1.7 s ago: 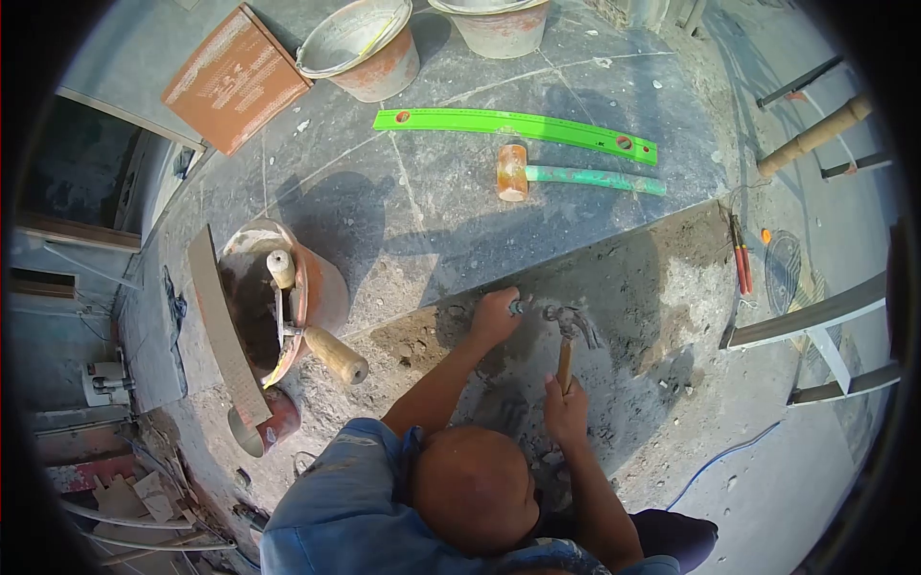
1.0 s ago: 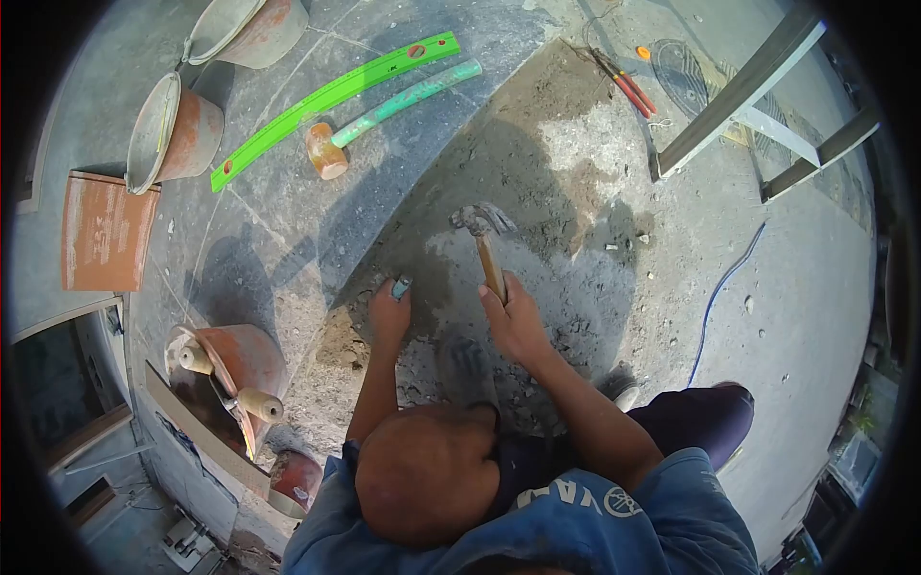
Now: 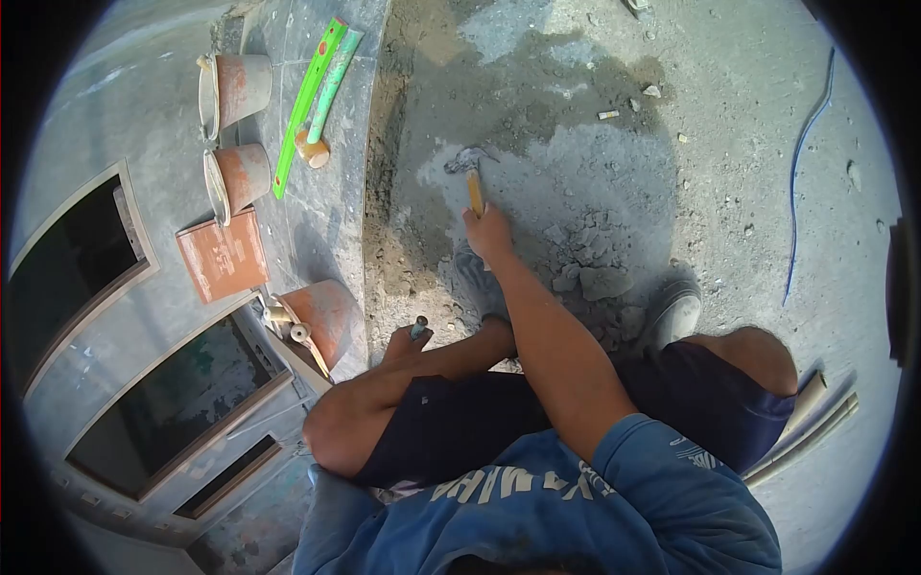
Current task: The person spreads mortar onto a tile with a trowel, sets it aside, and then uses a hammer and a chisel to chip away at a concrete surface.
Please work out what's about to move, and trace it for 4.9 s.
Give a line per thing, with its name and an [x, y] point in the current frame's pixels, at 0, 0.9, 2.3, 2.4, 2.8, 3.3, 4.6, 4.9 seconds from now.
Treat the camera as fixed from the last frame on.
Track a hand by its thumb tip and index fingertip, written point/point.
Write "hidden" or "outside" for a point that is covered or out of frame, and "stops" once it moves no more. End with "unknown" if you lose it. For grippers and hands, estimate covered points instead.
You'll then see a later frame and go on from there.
claw hammer with wooden handle: [475, 188] [483, 210] [472, 188] [464, 169] [413, 152] [432, 158] [435, 192] [436, 178]
steel chisel with teal grip: [417, 331] [419, 339] [417, 214] [413, 200] [389, 186] stops
left hand: [433, 332]/[427, 340] [437, 339]/[431, 351] [424, 217]/[413, 209] [420, 204]/[406, 195] [403, 186]/[390, 179] stops
right hand: [465, 209]/[480, 213] [469, 228]/[486, 232] [463, 199]/[471, 207] [456, 184]/[464, 192] [406, 168]/[417, 175] [418, 173]/[427, 178] [429, 204]/[443, 215] [435, 180]/[445, 193]

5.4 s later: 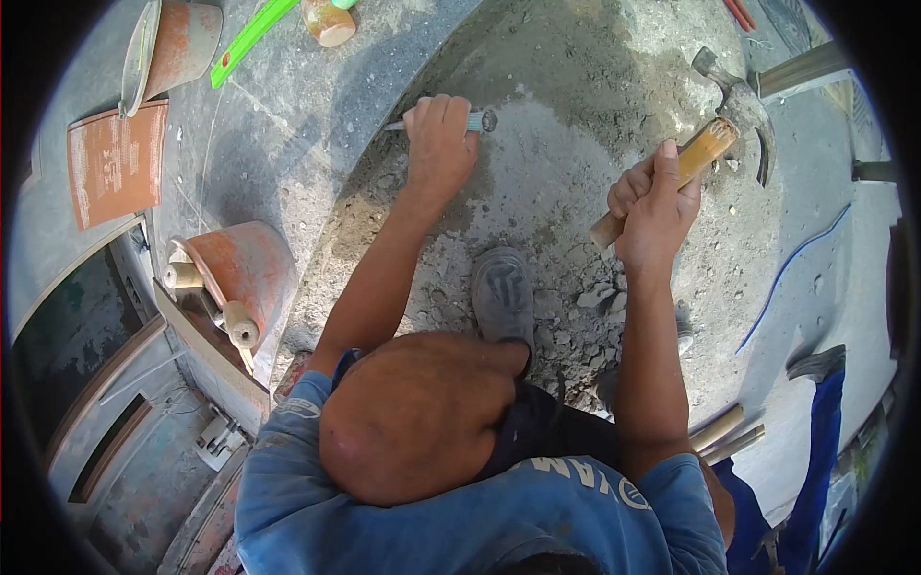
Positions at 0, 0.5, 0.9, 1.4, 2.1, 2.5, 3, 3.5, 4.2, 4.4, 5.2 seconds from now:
claw hammer with wooden handle: [698, 152] [600, 168] [611, 162] [626, 136] [548, 153] [571, 143] [537, 220] [522, 144] [461, 202] [508, 132] [459, 192]
steel chisel with teal grip: [450, 122] [441, 134] [452, 139] [433, 185] [443, 186] [444, 166] [415, 151] [410, 152] [401, 159] stops
left hand: [471, 126]/[468, 112] [460, 138]/[460, 122] [459, 149]/[455, 134] [447, 185]/[441, 175] [457, 192]/[443, 180] [451, 175]/[441, 156] [423, 154]/[405, 145] [415, 151]/[402, 148] stops
right hand: [668, 143]/[658, 171] [575, 173]/[575, 195] [582, 162]/[581, 180] [591, 141]/[594, 167] [530, 176]/[538, 188] [553, 171]/[554, 172] [450, 207]/[479, 121] [470, 171]/[496, 173] [463, 211]/[483, 211] [454, 176]/[478, 190] [450, 211]/[473, 218]

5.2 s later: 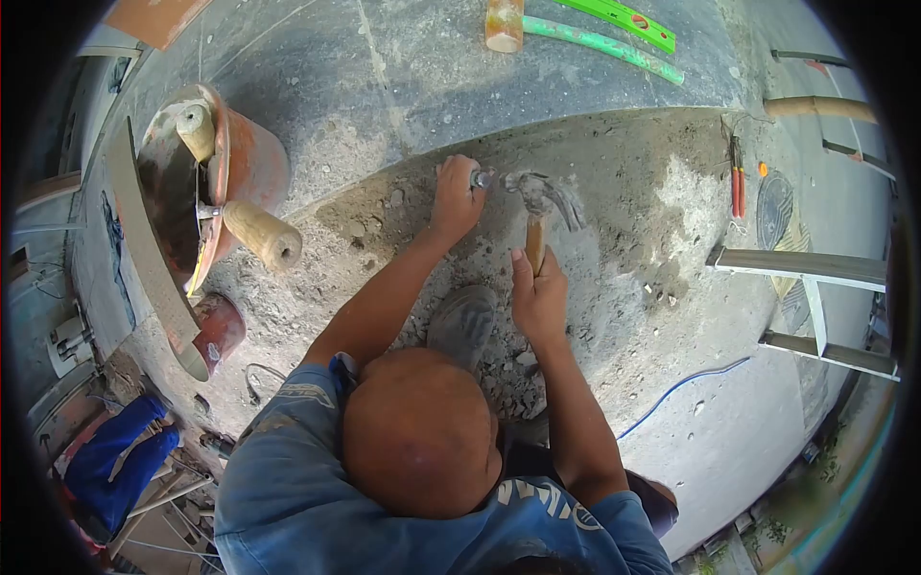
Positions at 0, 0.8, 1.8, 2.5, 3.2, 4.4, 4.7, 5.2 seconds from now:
claw hammer with wooden handle: [535, 237] [652, 243] [542, 229] [685, 237] [554, 233] [678, 253] [618, 222] [683, 258]
steel chisel with teal grip: [472, 177] [472, 191] [467, 183] [479, 176] [481, 181] [478, 182] [467, 187] [490, 199]
left hand: [488, 174]/[476, 172] [483, 197]/[478, 181] [487, 189]/[482, 176] [485, 187]/[482, 171] [484, 184]/[481, 174] [482, 188]/[479, 175] [470, 193]/[468, 180] [500, 196]/[493, 190]
right hand: [526, 248]/[528, 260] [623, 238]/[613, 257] [532, 235]/[534, 255] [639, 213]/[622, 233] [545, 238]/[541, 252] [632, 229]/[613, 245] [593, 227]/[587, 246] [665, 247]/[651, 260]

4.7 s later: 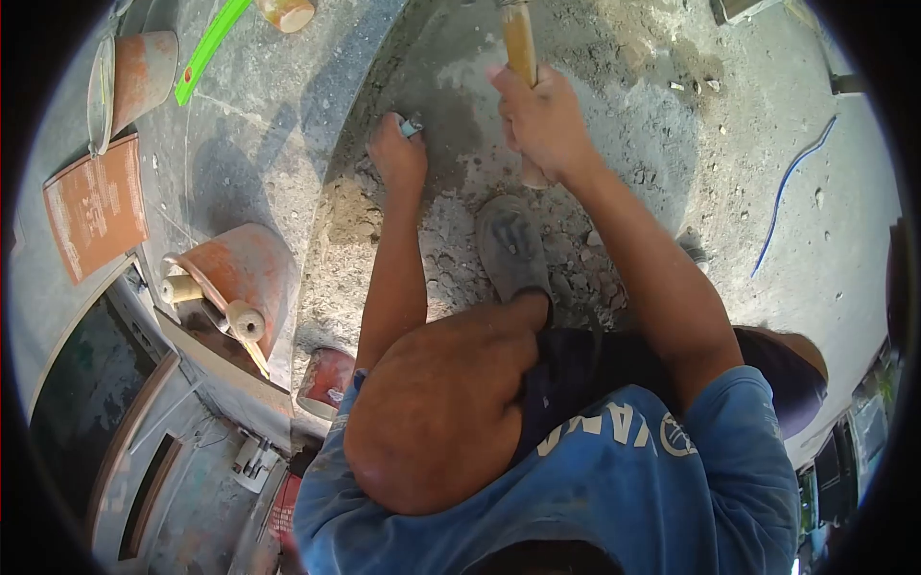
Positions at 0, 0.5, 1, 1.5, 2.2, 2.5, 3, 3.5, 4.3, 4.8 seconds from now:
claw hammer with wooden handle: [520, 46] [615, 19] [525, 103] [535, 102] [475, 93] [522, 101] hidden [431, 106] [465, 134] [481, 140]
steel chisel with teal grip: [407, 128] [421, 126] [398, 118] [399, 113] [397, 112] [394, 109] [401, 114] [391, 121] [391, 118] [397, 123]
left hand: [415, 130]/[402, 123] [429, 115]/[415, 117] [412, 101]/[396, 110] [408, 102]/[397, 105] [403, 107]/[393, 109] [403, 105]/[389, 103] [412, 116]/[392, 110] [398, 121]/[381, 115] [400, 119]/[384, 113] [406, 121]/[390, 117]
right hand: [493, 75]/[514, 96] [576, 26]/[583, 54] [492, 126]/[496, 124] [492, 126]/[493, 134] [468, 107]/[483, 135] [481, 126]/[496, 140] outside [424, 127]/[451, 142] [461, 146]/[478, 157] [454, 160]/[480, 169]

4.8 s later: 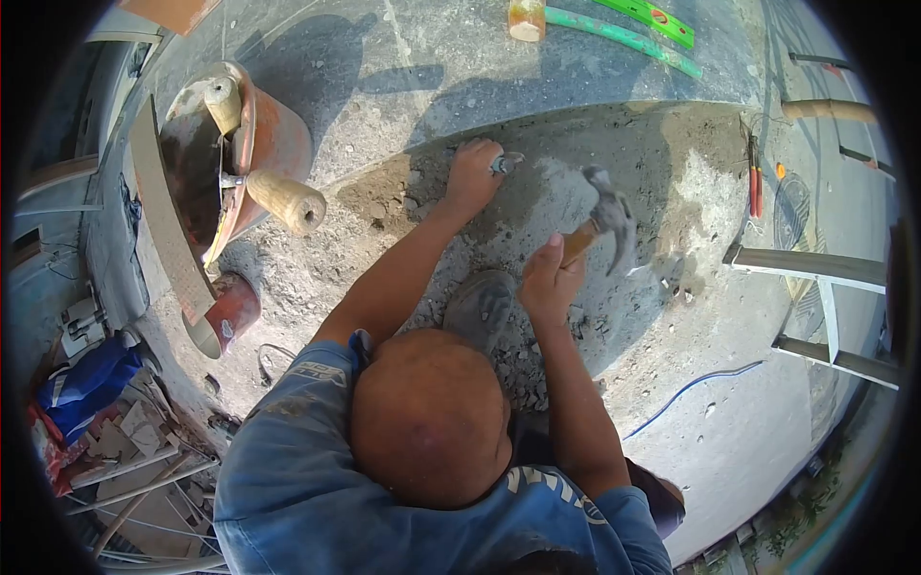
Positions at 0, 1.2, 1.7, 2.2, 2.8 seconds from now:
claw hammer with wooden handle: [578, 241] [642, 216] [588, 213] [585, 215] [717, 231]
steel chisel with teal grip: [497, 165] [503, 164] [508, 155] stops
left hand: [502, 169]/[498, 158] [520, 157]/[505, 157] [523, 147]/[509, 145] [523, 147]/[509, 145] [519, 158]/[514, 142]
right hand: [557, 240]/[554, 255] [610, 222]/[596, 237] [572, 219]/[568, 240] [571, 221]/[567, 244] [680, 217]/[653, 244]

